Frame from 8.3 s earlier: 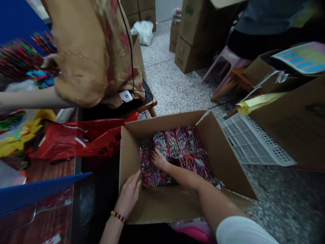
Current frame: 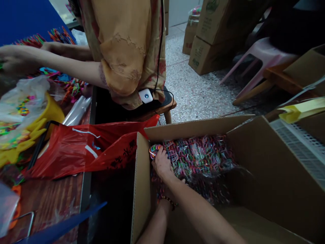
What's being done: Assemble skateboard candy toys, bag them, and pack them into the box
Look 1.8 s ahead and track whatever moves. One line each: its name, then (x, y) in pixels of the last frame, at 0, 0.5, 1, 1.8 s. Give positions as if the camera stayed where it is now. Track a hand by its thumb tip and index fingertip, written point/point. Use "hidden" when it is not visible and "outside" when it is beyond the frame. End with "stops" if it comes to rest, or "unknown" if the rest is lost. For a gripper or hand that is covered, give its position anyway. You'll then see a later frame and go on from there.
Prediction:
right hand: (155, 160)/(161, 147) (153, 158)/(160, 144) (155, 160)/(158, 148) (170, 172)/(171, 153)

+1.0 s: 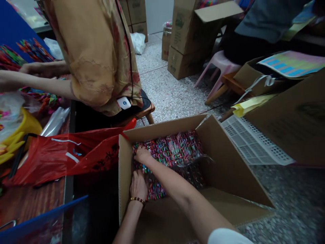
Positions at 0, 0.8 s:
left hand: (145, 175)/(143, 172) (142, 178)/(140, 166)
right hand: (137, 158)/(140, 147) (151, 167)/(152, 151)

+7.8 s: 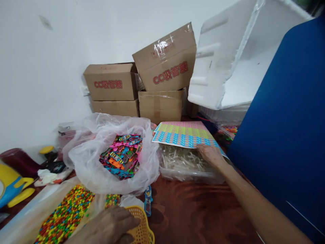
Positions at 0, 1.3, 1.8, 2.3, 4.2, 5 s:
pink, green and blue sticker sheet: (183, 134) (174, 168) (177, 173) (203, 168) (208, 172) (180, 161)
yellow plastic basket with red pieces: (133, 229) outside stops
left hand: (131, 231)/(141, 221) (144, 156)/(145, 153) (138, 168)/(135, 164) (164, 126)/(162, 115) (143, 175)/(153, 130) (143, 152)/(145, 140)
right hand: (199, 148)/(198, 148) (215, 166)/(219, 162) (217, 167)/(221, 167) (250, 138)/(259, 132) (293, 178)/(292, 171) (236, 223)/(231, 192)

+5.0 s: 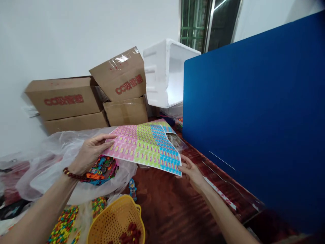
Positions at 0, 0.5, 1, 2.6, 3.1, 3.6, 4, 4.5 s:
pink, green and blue sticker sheet: (144, 144) (144, 143) (152, 117) outside (219, 239) (209, 228) (206, 214) (207, 209)
yellow plastic basket with red pieces: (117, 225) (117, 225) (117, 225) (117, 225) (117, 225) (117, 225) (117, 225) outside
left hand: (116, 143)/(117, 137) (109, 149)/(110, 143) (100, 116)/(104, 118) (182, 193)/(175, 195) (167, 196)/(164, 198) unknown
right hand: (179, 166)/(179, 154) (183, 153)/(181, 147) (202, 84)/(199, 85) (205, 174)/(207, 173) (192, 178)/(193, 178) (183, 190)/(187, 178) (196, 191)/(197, 177) (148, 192)/(150, 191)

